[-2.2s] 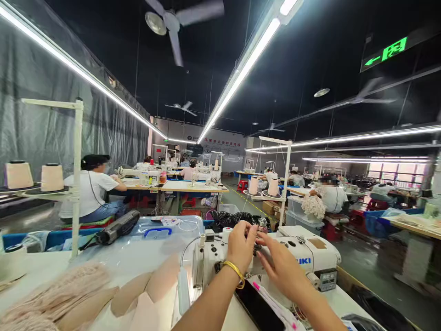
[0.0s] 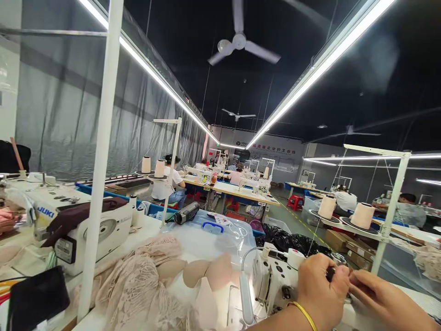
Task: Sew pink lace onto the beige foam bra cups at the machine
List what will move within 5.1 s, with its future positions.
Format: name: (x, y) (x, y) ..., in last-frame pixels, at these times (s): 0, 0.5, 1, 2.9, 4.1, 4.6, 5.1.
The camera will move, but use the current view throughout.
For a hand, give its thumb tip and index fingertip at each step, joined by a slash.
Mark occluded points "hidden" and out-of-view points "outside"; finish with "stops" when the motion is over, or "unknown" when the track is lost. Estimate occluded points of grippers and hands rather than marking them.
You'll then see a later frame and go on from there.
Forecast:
small metal bobbin and case: (331, 274) (335, 277) (341, 281) (348, 281) (323, 261) stops
left hand: (343, 268)/(341, 277) (348, 274)/(346, 279) (357, 285)/(348, 280) (356, 281)/(348, 276) (336, 253)/(334, 262) (336, 252)/(334, 263) (338, 254)/(337, 265)
right hand: (340, 280)/(348, 294) (341, 285)/(347, 297) (346, 286)/(349, 298) (346, 277)/(347, 286) (322, 253)/(328, 254) (327, 245)/(331, 246) (336, 256)/(339, 258)

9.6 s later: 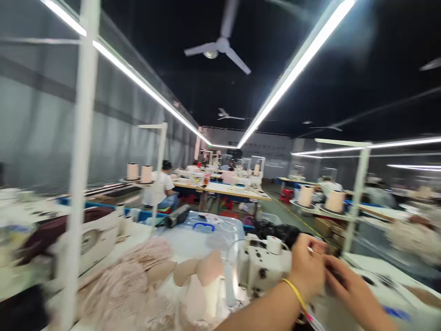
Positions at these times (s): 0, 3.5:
left hand: (321, 236)/(315, 246) outside
right hand: (310, 257)/(307, 264) outside

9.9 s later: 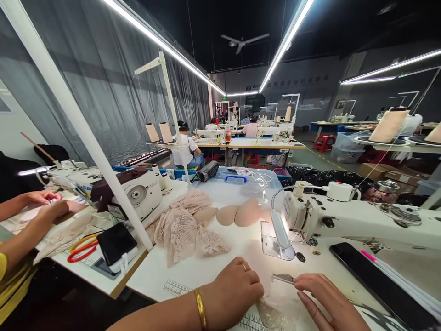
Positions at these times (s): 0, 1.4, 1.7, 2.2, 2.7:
foam bra cup with pink lace: (270, 292) (280, 265) (278, 261) (279, 262) (281, 263)
left hand: (249, 297)/(251, 298) (279, 264)/(268, 257) (275, 258)/(268, 260) (273, 254)/(266, 260) (279, 251)/(272, 256)
right hand: (303, 294)/(298, 291) (291, 269)/(288, 274) (290, 263)/(281, 261) (289, 263)/(280, 264) (295, 261)/(287, 263)

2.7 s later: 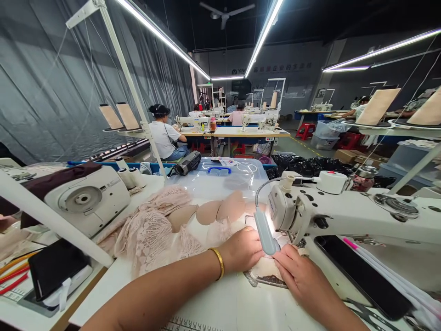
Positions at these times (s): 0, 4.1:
foam bra cup with pink lace: (266, 265) (265, 290)
left hand: (264, 252)/(256, 258) (256, 292)/(250, 292)

